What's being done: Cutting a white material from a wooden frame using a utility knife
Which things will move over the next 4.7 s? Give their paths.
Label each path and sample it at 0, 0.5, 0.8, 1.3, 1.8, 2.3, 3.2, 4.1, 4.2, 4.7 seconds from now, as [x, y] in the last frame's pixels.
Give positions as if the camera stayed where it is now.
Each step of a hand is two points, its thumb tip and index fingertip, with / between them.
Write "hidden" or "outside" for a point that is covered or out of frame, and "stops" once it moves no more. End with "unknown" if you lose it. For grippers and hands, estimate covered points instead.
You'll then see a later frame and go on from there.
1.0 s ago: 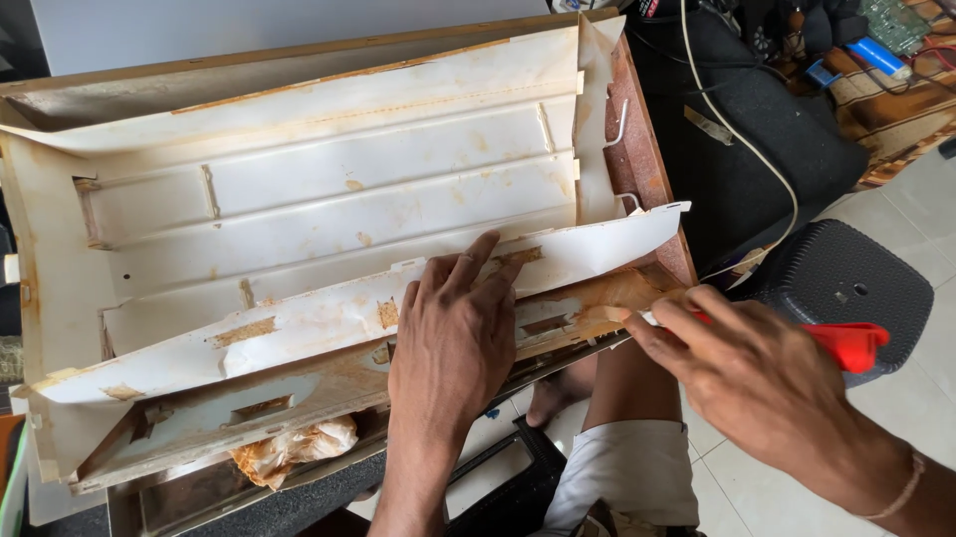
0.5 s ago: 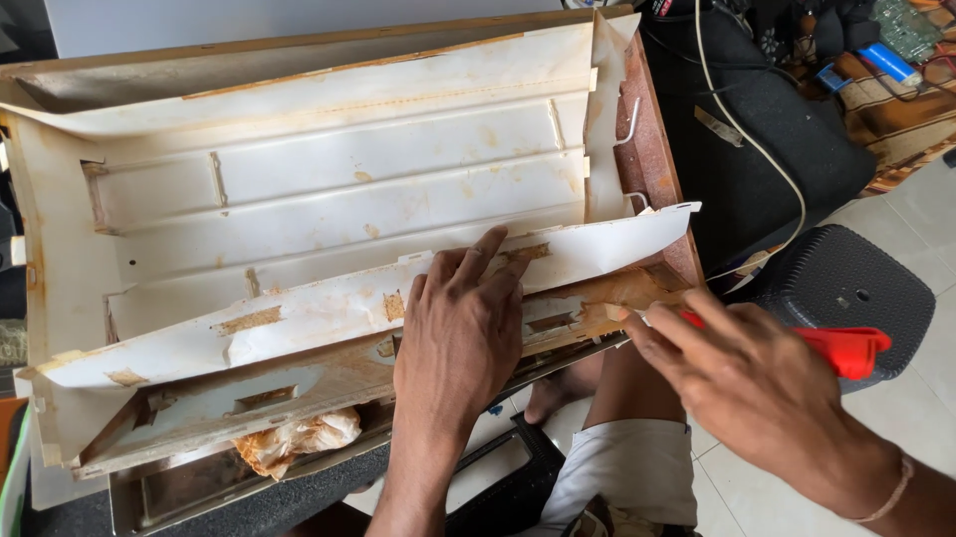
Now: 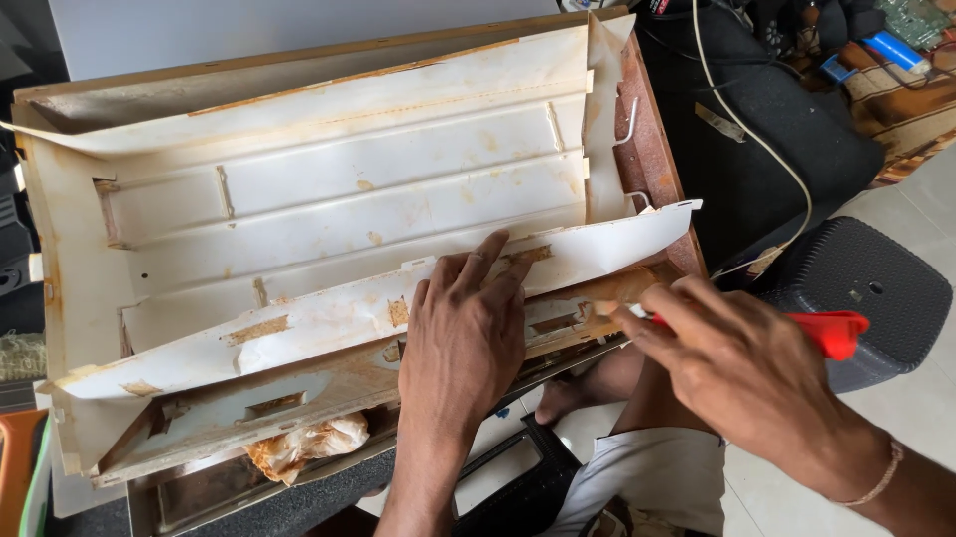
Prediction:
red utility knife: [807, 330] [852, 347] [862, 352] [847, 340] [898, 333] [896, 346] [866, 348] [883, 351] [906, 353] [881, 365]
right hand: [681, 334]/[610, 303] [713, 352]/[656, 305] [715, 355]/[662, 302] [700, 355]/[650, 306] [768, 346]/[677, 301] [764, 344]/[675, 306] [731, 350]/[662, 311] [762, 347]/[669, 310] [771, 347]/[694, 313] [743, 356]/[666, 318]

